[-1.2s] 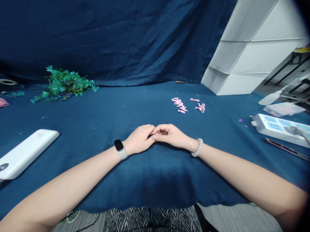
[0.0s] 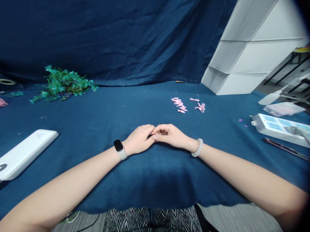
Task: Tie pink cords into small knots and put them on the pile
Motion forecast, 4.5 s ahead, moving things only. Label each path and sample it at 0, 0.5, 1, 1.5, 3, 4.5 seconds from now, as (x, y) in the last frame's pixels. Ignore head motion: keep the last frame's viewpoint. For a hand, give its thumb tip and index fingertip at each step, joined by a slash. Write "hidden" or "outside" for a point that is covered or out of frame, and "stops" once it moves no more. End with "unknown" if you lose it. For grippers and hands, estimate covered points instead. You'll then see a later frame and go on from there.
left hand: (158, 136)/(154, 138) (158, 136)/(154, 138) (159, 136)/(155, 138) (158, 134)/(155, 137) (154, 135)/(154, 130) (152, 130)/(152, 125)
right hand: (153, 138)/(153, 136) (153, 138)/(153, 137) (153, 138)/(152, 137) (158, 139)/(160, 138) (157, 136)/(162, 135) (157, 132)/(158, 130)

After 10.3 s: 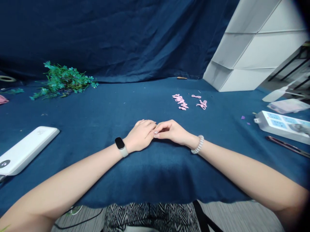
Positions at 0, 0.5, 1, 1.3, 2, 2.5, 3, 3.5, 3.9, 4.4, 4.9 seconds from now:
left hand: (157, 131)/(159, 131) (159, 130)/(160, 130) (158, 129)/(160, 130) (158, 130)/(159, 131) (157, 130)/(159, 132) (157, 130)/(159, 131) (158, 131)/(160, 130) (155, 129)/(160, 132) (160, 134)/(161, 132) (160, 137)/(159, 134) (160, 138)/(161, 131)

